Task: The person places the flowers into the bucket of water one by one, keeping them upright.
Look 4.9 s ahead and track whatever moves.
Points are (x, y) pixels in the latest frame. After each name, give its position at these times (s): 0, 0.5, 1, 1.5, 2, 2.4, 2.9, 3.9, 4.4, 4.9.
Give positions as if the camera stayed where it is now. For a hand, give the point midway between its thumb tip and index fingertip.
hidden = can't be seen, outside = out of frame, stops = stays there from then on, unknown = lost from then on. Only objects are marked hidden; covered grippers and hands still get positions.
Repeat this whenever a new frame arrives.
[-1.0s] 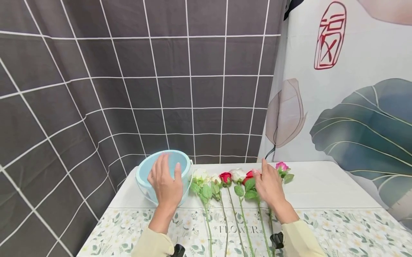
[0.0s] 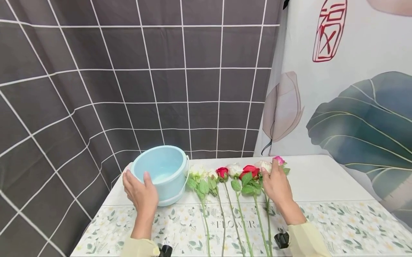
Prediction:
right hand: (274, 163) (278, 173) (276, 185) (275, 198) (273, 202) (271, 203) (277, 204) (275, 203) (276, 198) (273, 188)

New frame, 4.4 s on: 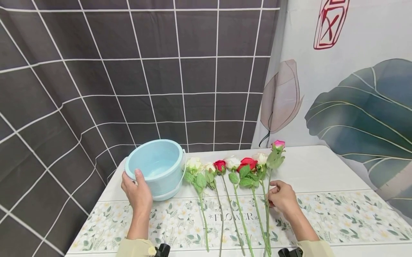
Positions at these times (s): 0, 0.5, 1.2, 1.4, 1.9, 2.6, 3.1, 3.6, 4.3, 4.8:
pink rose: (274, 161) (275, 151) (271, 139) (270, 136) (267, 129) (257, 116) (249, 109) (240, 102) (235, 95) (233, 91)
right hand: (274, 191) (271, 181) (266, 170) (264, 167) (258, 160) (247, 149) (238, 142) (227, 135) (214, 128) (209, 122)

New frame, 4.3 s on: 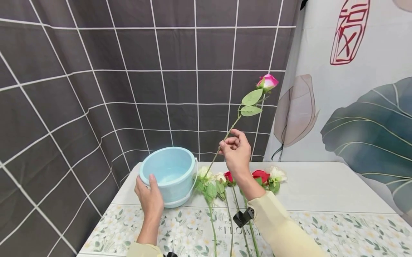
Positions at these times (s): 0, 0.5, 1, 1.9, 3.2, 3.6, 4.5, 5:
pink rose: (248, 106) (247, 102) (240, 100) (223, 104) (189, 125) (205, 136) stops
right hand: (227, 137) (222, 131) (215, 129) (205, 135) (182, 151) (176, 155) (202, 154) (217, 158)

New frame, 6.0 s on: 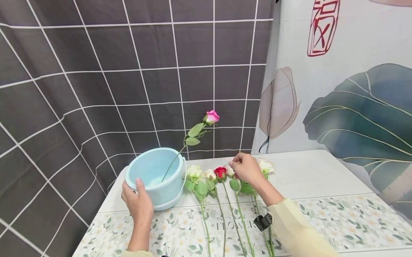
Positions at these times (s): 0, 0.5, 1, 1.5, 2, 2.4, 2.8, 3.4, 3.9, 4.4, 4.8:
right hand: (234, 164) (247, 170) (258, 179) (267, 187) (271, 196) (271, 201) (271, 206) (270, 209) (274, 205) (272, 205) (271, 198)

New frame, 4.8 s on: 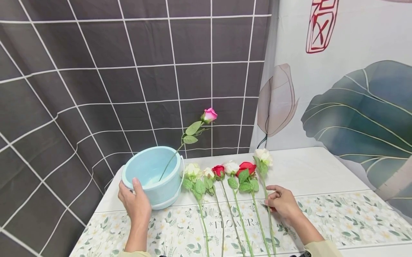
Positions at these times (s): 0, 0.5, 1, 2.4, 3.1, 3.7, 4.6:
white rose: (263, 168) (263, 158) (259, 148) (232, 126) (224, 114) (213, 104) (203, 97)
right hand: (269, 196) (267, 184) (260, 175) (233, 155) (222, 141) (209, 132) (195, 126)

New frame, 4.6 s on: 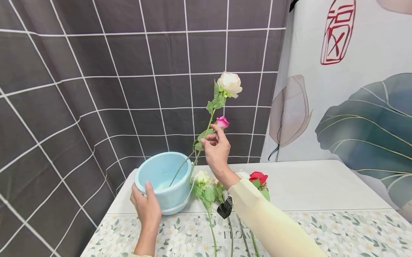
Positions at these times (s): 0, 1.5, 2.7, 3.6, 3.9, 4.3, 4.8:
white rose: (217, 104) (192, 111) (179, 141) stops
right hand: (208, 132) (188, 138) (177, 158) (194, 149) (206, 145) (216, 143) (230, 149)

